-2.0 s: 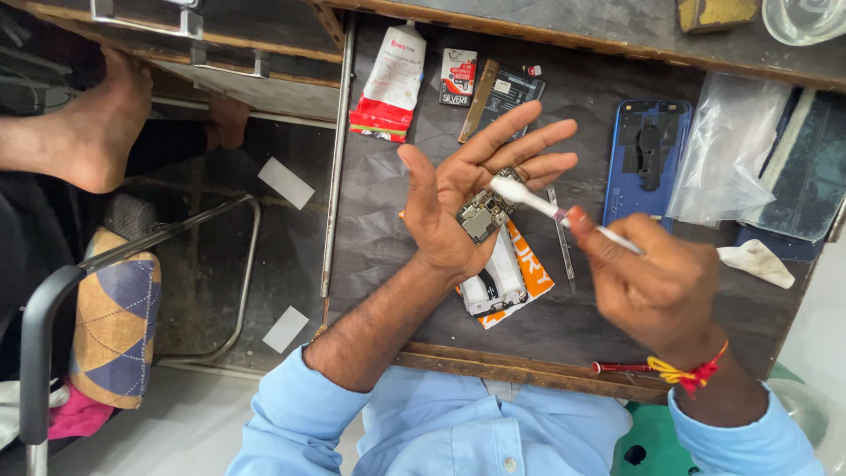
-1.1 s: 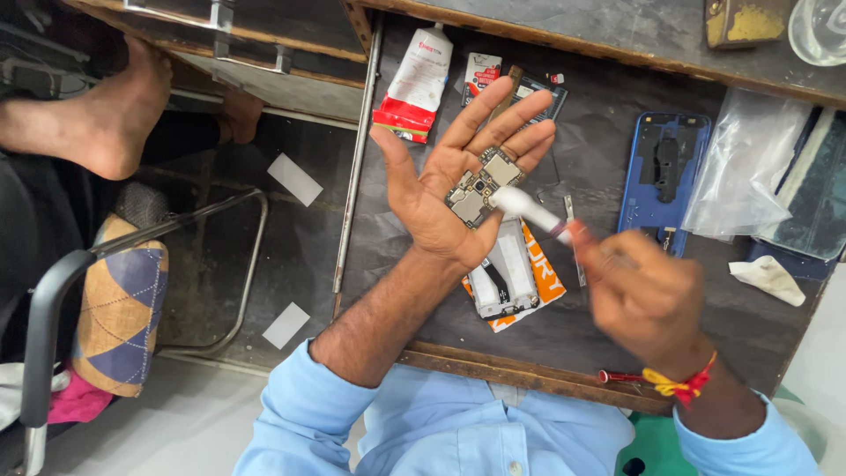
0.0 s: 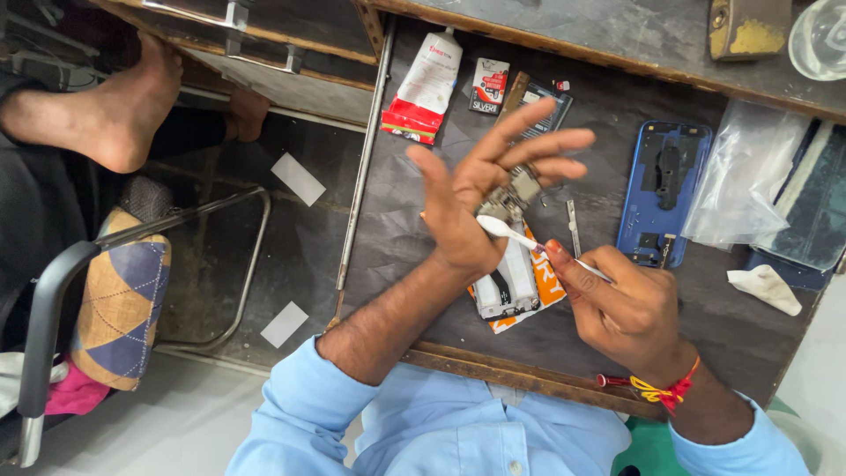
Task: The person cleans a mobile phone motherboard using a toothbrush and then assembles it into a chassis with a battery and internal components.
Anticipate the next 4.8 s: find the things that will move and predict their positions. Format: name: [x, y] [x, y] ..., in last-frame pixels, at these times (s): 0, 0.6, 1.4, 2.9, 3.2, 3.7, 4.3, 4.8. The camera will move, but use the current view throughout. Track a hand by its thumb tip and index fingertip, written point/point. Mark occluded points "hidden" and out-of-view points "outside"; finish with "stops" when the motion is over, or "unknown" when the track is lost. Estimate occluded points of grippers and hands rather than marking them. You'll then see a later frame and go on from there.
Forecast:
small phone motherboard: [509, 198] [515, 208] [511, 205] [462, 188] [466, 196] [469, 205] [474, 204] [470, 196]
white and purple toothbrush: [545, 251] [547, 249] [544, 246] [815, 383] [782, 372] hidden hidden hidden
left hand: [400, 156]/[545, 114] [416, 154]/[556, 125] [404, 154]/[545, 120] [335, 149]/[462, 81] [333, 155]/[465, 79] [353, 150]/[475, 104] [365, 135]/[492, 106] [363, 126]/[486, 100]
right hand: [565, 275]/[549, 244] [560, 271]/[551, 246] [569, 272]/[549, 243] [811, 408]/[835, 387] [765, 375]/[801, 359] outside outside outside

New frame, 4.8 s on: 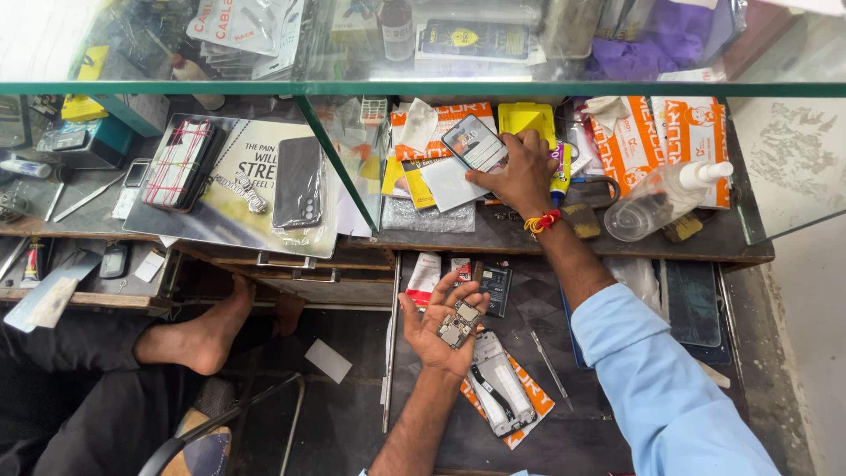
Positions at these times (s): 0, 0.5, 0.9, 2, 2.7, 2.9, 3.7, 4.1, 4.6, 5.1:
right hand: [469, 180]/[502, 139] [469, 179]/[502, 137] [465, 181]/[506, 139] [474, 191]/[512, 141] [472, 191]/[509, 140] [471, 190]/[509, 142] [531, 199]/[502, 167] [517, 187]/[508, 166] [520, 185]/[502, 166] [525, 179]/[514, 169]

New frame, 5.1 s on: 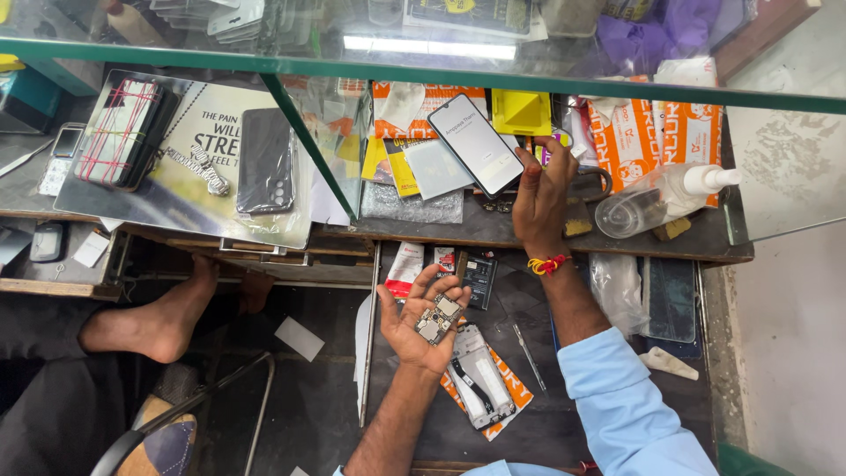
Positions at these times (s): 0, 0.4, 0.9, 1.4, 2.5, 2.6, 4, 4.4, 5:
small phone motherboard: [439, 319] [436, 318] [437, 318] [435, 323] [480, 370] [500, 392] [502, 420] [494, 411] [469, 396]
smartphone with working screen: [475, 144] [475, 144] [475, 144] [472, 151] [473, 187] stops
left hand: [373, 288]/[435, 268] [370, 289]/[433, 268] [372, 290]/[432, 271] [369, 295]/[430, 274] [425, 311]/[503, 313] [450, 329]/[524, 336] [453, 374]/[473, 365] [411, 353]/[441, 372] [410, 352]/[473, 349]
right hand: [531, 168]/[515, 151] [536, 172]/[512, 154] [504, 172]/[525, 142] [465, 188]/[512, 135] [532, 427]/[542, 370] [532, 440]/[541, 381] [522, 442]/[522, 380] [514, 436]/[513, 374] [461, 208]/[500, 169]

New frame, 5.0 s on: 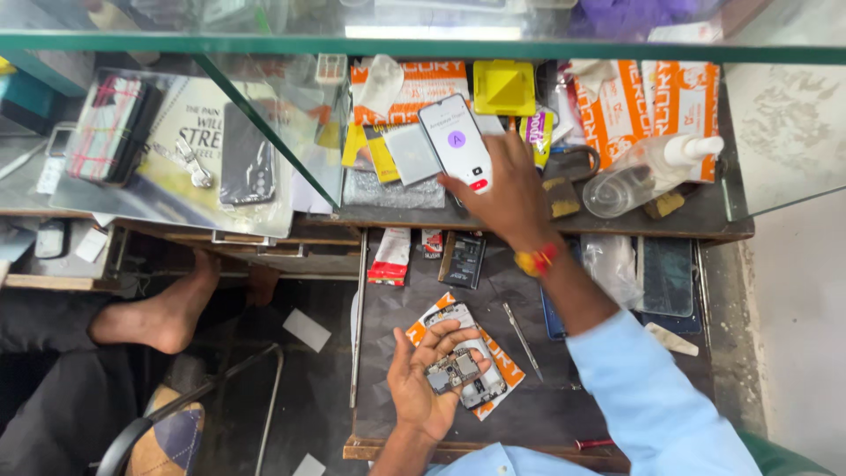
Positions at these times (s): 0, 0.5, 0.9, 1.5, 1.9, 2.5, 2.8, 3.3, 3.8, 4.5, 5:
small phone motherboard: [452, 372] [445, 380] [444, 379] [441, 379] [442, 380] [453, 366] [451, 370] [425, 366] [387, 374] [411, 401] [459, 420]
left hand: [393, 328]/[457, 325] [384, 339]/[448, 334] [383, 339]/[447, 333] [379, 341]/[443, 335] [380, 342]/[443, 336] [388, 327]/[455, 323] [382, 334]/[449, 326] [353, 338]/[419, 322] [313, 362]/[374, 334] [337, 378]/[403, 359] [392, 375]/[462, 368]
right hand: [441, 182]/[481, 140] [434, 143]/[475, 99] [430, 141]/[478, 110] [431, 141]/[477, 118] [427, 146]/[479, 111] outside outside outside [548, 461]/[551, 447] [477, 369]/[471, 356] [485, 463]/[486, 404]

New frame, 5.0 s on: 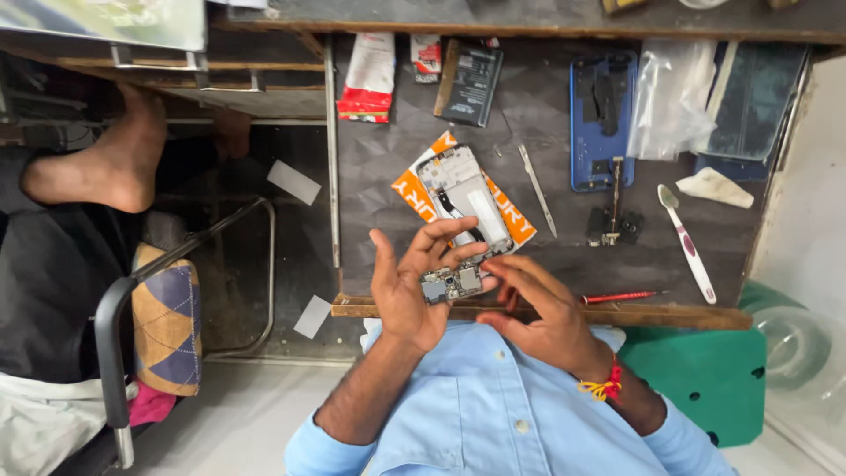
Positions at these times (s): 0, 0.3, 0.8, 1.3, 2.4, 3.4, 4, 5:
small phone motherboard: [452, 284] [478, 293] [501, 267] [457, 160] [450, 172] [444, 171] [446, 173] [445, 165]
left hand: [368, 236]/[458, 226] [399, 237]/[489, 231] [390, 258]/[462, 235] [440, 198]/[430, 182] [440, 216]/[432, 214] [439, 213]/[428, 210] [440, 215]/[429, 214] [434, 189]/[420, 189]
right hand: [480, 325]/[485, 266] [493, 318]/[494, 264] [515, 294]/[516, 247] [481, 181]/[467, 134] [470, 184]/[457, 142] [483, 178]/[468, 156] [500, 196]/[467, 171] [459, 185]/[453, 136]

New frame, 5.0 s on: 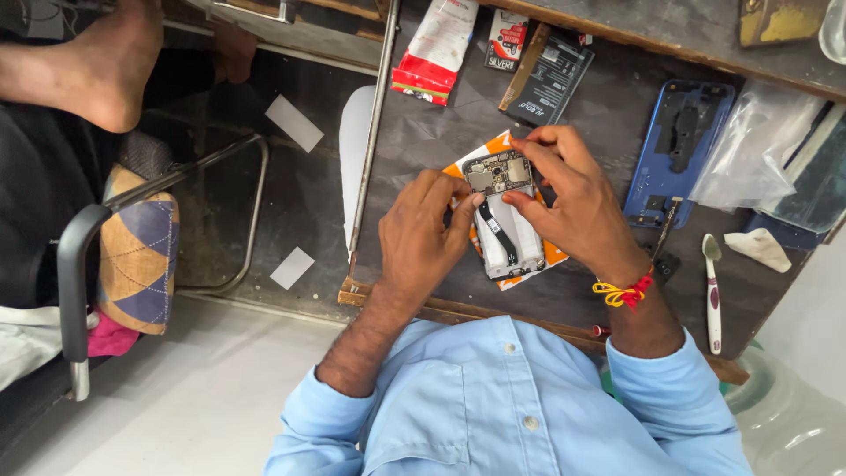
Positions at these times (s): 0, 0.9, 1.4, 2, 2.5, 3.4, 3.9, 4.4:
left hand: [480, 198]/[463, 194] [482, 199]/[473, 168] [485, 204]/[472, 167] [490, 209]/[480, 168] stops
right hand: [506, 198]/[515, 143] [506, 201]/[521, 160] [525, 175]/[520, 156] [534, 174]/[526, 156] [526, 201]/[530, 156] [705, 170]/[716, 157] [738, 167]/[743, 155] [725, 193]/[732, 182]

